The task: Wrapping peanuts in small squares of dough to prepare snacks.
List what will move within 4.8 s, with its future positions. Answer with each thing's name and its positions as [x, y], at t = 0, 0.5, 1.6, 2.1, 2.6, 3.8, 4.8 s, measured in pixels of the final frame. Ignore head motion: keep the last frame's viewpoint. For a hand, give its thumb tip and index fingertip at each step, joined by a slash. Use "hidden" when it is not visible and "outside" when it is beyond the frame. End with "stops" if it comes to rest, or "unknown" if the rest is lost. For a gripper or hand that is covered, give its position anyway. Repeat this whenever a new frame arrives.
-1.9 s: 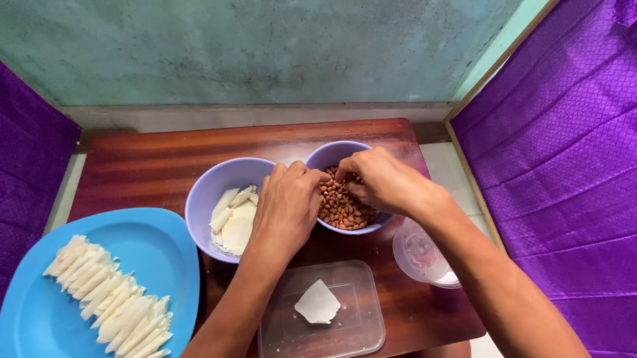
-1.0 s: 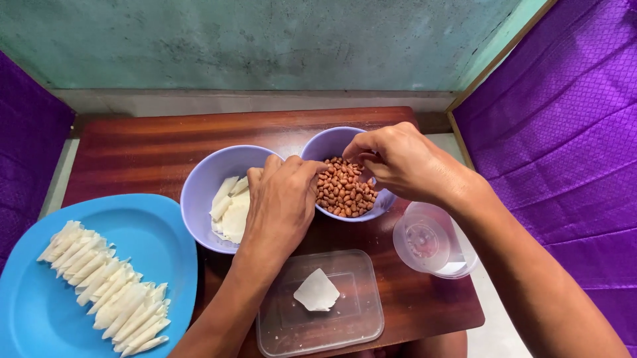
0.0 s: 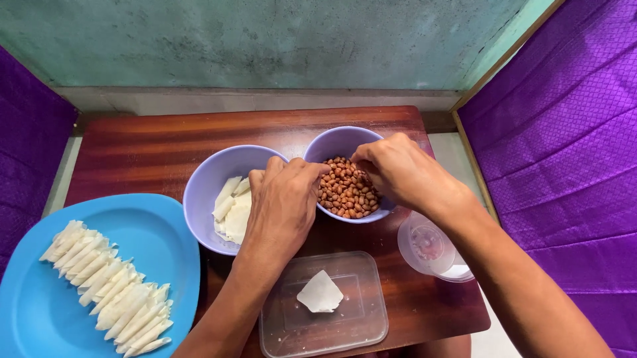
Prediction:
left hand: [318, 176]/[330, 172] [319, 175]/[331, 172] [319, 178]/[330, 175] [318, 179]/[329, 175] [353, 224]/[358, 218] [320, 319]/[316, 319] [317, 321]/[316, 311]
right hand: [367, 168]/[362, 174] [366, 176]/[365, 181] [352, 180]/[355, 178] [362, 172]/[360, 176] [357, 298]/[350, 288] [326, 321]/[324, 317] [325, 315]/[323, 316]

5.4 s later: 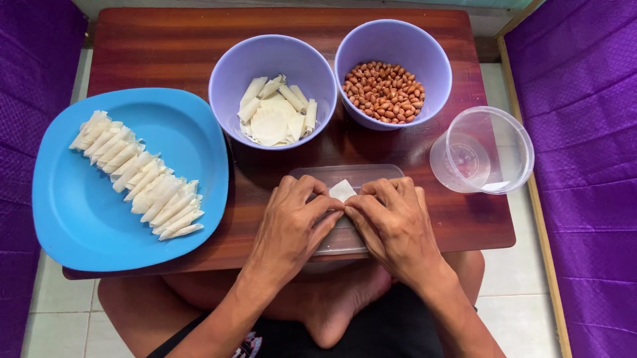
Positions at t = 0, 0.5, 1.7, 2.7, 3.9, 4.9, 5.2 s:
white dough square wrapper: [342, 192] [343, 190] [338, 196] [349, 196] [341, 212] [372, 200] [397, 154]
left hand: [341, 214]/[340, 211] [342, 208]/[337, 208] [345, 204]/[342, 177] [352, 212]/[355, 201] [358, 231]/[337, 209] [373, 218]/[376, 211] [397, 173]/[391, 133]
right hand: [349, 206]/[348, 206] [351, 204]/[349, 205] [353, 199]/[349, 197] [360, 210]/[342, 203] [360, 239]/[354, 224] [410, 218]/[434, 175] [424, 175]/[467, 139]

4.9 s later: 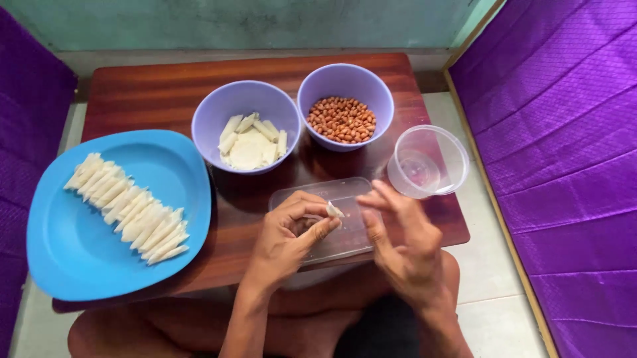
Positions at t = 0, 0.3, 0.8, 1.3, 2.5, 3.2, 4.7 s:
white dough square wrapper: [334, 211] [356, 170] [360, 169] [367, 183] [180, 225] [101, 202] hidden
left hand: [335, 225]/[337, 218] [354, 186]/[347, 153] [360, 185]/[351, 152] [365, 199]/[358, 166] [119, 258]/[118, 253] [35, 216]/[55, 192] [193, 155]/[204, 138]
right hand: [364, 221]/[377, 181] [377, 185]/[410, 153] [391, 193]/[397, 168] [379, 202]/[371, 184] [203, 228]/[193, 224] [102, 197]/[111, 196] [278, 147]/[263, 130]

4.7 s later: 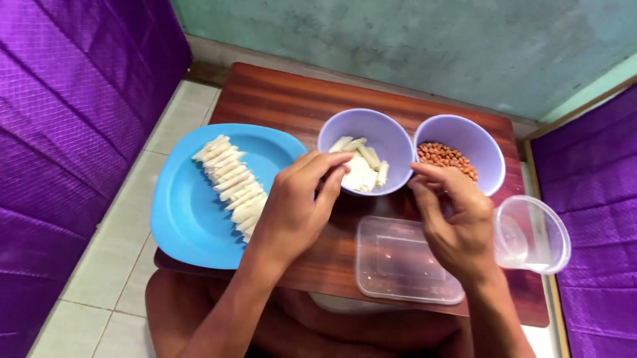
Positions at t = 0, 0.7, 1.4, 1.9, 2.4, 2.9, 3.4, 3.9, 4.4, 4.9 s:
white dough square wrapper: hidden hidden [444, 249] [443, 259] [443, 262] [440, 251] [434, 254] [440, 260] [427, 271] [425, 275]
left hand: [345, 171]/[358, 158] [350, 145]/[366, 140] [449, 241]/[469, 217] [447, 268]/[448, 218] [431, 260]/[448, 240] [432, 251]/[435, 243] [434, 248]/[430, 252] [429, 255]/[429, 254] [433, 260]/[425, 259] [428, 262]/[420, 261]
right hand: [415, 184]/[408, 165] [410, 181]/[400, 168] [449, 252]/[451, 224] [449, 273]/[465, 248] [450, 278]/[462, 253] [444, 261]/[450, 240] [444, 257]/[439, 248] [433, 261]/[436, 239] [431, 263]/[429, 252] [430, 264]/[425, 260]

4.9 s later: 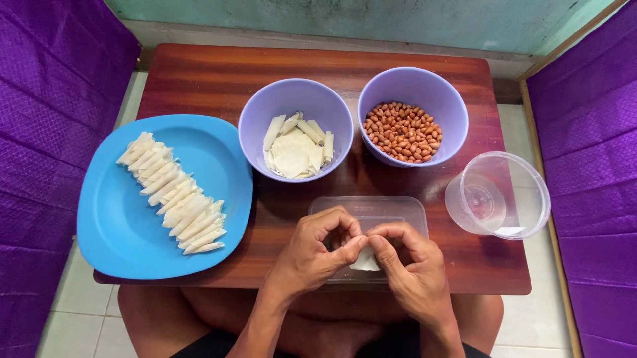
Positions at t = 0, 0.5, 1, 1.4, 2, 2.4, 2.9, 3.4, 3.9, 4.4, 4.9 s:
white dough square wrapper: [365, 258] [368, 258] [367, 259] [366, 247] [350, 248] [359, 238] [359, 237] [362, 237] [363, 238] [370, 236] [370, 236]
left hand: [363, 245]/[356, 245] [368, 248]/[357, 245] [370, 247]/[355, 247] [370, 244]/[365, 241] [349, 243]/[348, 241] [349, 226]/[351, 213] [354, 249]/[358, 227] [359, 251]/[358, 207] [348, 234]/[354, 213] [373, 141]/[386, 118] [372, 103]/[386, 101]
right hand: [373, 244]/[369, 240] [376, 244]/[371, 235] [376, 244]/[373, 237] [380, 242]/[381, 235] [369, 240]/[373, 226] [381, 244]/[372, 239] [369, 256]/[369, 234] [378, 253]/[381, 237] [379, 252]/[378, 235] [441, 164]/[436, 145] [401, 123]/[392, 125]

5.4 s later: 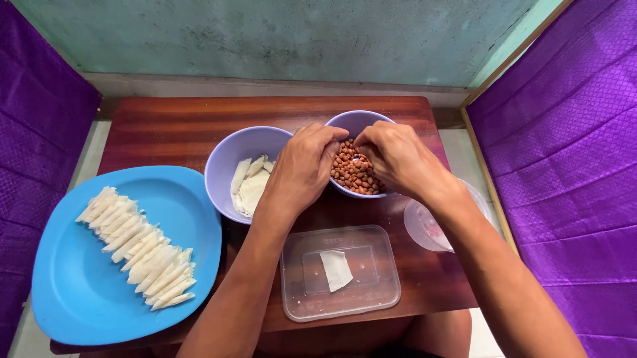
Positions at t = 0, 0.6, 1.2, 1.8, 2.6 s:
left hand: [335, 145]/[347, 138] [353, 247]/[357, 234] [331, 293]/[334, 283] [326, 287]/[328, 278] [333, 289]/[335, 279]
right hand: [365, 148]/[361, 149] [378, 270]/[369, 254] [351, 291]/[342, 276] [344, 289]/[339, 272] [345, 289]/[341, 280]

